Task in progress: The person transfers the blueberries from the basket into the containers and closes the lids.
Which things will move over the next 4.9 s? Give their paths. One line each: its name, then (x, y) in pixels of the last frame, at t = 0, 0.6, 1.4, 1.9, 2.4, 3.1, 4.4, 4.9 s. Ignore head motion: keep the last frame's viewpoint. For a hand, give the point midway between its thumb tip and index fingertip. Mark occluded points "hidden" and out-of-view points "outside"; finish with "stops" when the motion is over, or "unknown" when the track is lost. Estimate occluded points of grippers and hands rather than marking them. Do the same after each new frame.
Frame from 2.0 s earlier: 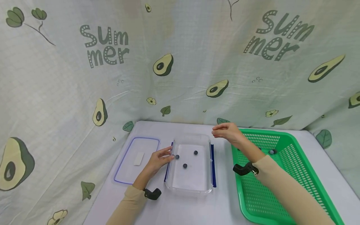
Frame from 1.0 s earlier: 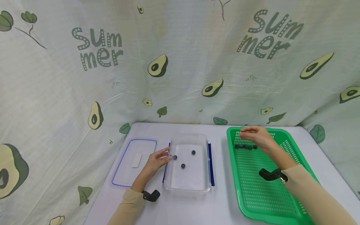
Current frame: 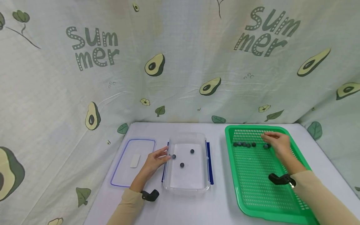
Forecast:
blueberry: (266, 146) (266, 146) hidden hidden (263, 147) (263, 147) (260, 142) (254, 141)
right hand: (265, 135) (272, 139) (271, 143) (270, 145) (269, 146) (269, 146) (265, 141) (258, 141)

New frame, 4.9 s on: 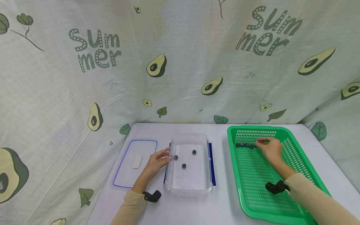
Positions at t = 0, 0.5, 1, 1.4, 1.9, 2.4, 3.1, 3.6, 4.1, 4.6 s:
blueberry: (256, 142) (253, 141) (247, 138) (243, 137) (233, 136) (222, 134) (205, 135) (195, 137) (190, 138) (184, 139)
right hand: (260, 142) (256, 141) (250, 139) (245, 138) (236, 137) (226, 135) (209, 136) (199, 139) (193, 140) (187, 141)

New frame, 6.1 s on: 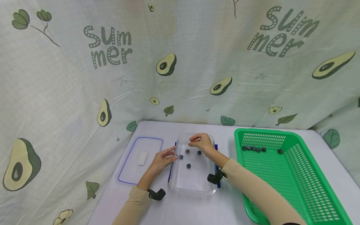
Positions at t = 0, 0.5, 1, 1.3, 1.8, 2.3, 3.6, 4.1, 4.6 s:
right hand: (190, 144) (190, 141) (192, 134) (197, 130) (209, 124) (222, 121) (255, 128) (265, 133) (268, 140)

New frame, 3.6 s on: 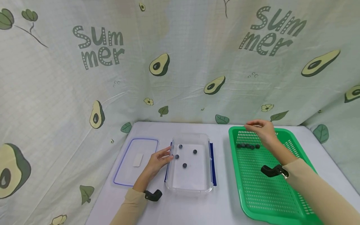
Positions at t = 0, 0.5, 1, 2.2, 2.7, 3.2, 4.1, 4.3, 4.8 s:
dark blueberry: (258, 146) (258, 146) (258, 146) (257, 147) (257, 147) (257, 146) (259, 142) (258, 141) (256, 139)
right hand: (249, 126) (258, 131) (261, 137) (263, 146) (262, 147) (263, 147) (265, 143) (264, 142) (261, 139)

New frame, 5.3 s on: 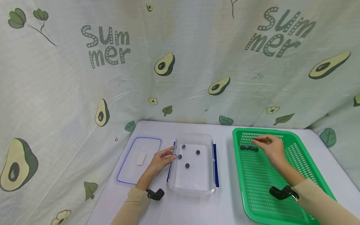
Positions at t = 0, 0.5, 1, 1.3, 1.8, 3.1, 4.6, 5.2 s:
dark blueberry: (253, 140) (249, 141) (242, 139) (236, 137) (221, 133) (192, 131) (181, 143) (181, 146)
right hand: (257, 141) (253, 141) (244, 141) (238, 139) (224, 135) (194, 132) (182, 144) (183, 148)

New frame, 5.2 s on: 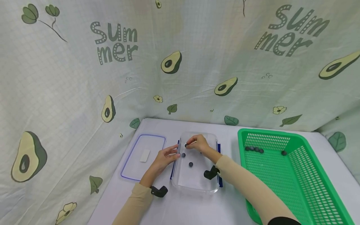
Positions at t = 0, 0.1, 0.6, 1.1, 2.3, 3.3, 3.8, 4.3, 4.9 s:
right hand: (188, 147) (188, 146) (190, 141) (196, 137) (233, 133) (263, 139) (266, 143) (266, 146) (266, 149)

